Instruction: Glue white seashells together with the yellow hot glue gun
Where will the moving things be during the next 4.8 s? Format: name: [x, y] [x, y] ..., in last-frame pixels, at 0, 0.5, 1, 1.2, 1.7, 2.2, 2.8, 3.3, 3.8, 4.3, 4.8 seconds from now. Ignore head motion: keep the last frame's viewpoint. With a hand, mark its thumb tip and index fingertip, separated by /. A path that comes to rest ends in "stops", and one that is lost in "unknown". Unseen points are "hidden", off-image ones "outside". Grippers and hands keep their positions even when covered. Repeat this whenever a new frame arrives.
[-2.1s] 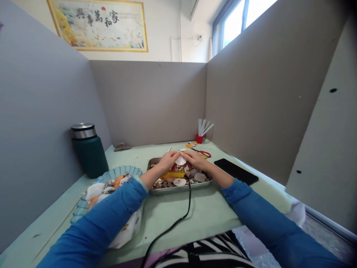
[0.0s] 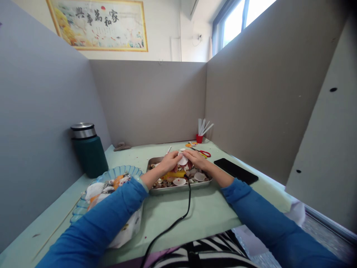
yellow hot glue gun: [175, 175] [175, 175] [172, 174] [170, 173] [179, 149] [197, 136] [189, 145] [187, 148] stops
white seashell cluster: [182, 159] [183, 158] [169, 146] [164, 142] [161, 141] [169, 148] [173, 153] stops
left hand: [184, 155]/[180, 160] [184, 153]/[181, 161] [168, 142]/[168, 147] [163, 140]/[164, 144] [160, 139]/[161, 143] [168, 145]/[168, 150] [174, 150]/[173, 155] [175, 154]/[174, 154] [175, 155]/[173, 154] stops
right hand: [183, 153]/[184, 160] [183, 152]/[184, 159] [177, 174]/[177, 168] [177, 177]/[175, 172] [189, 152]/[183, 148] [194, 142]/[192, 144] [186, 155]/[186, 156] [184, 158]/[185, 160] stops

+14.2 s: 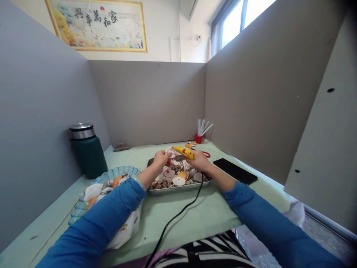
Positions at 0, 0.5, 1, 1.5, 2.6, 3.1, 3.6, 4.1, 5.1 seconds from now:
yellow hot glue gun: [185, 152] [184, 153] [184, 152] [185, 152] [184, 153] [185, 153] [185, 153] [186, 150] [190, 146]

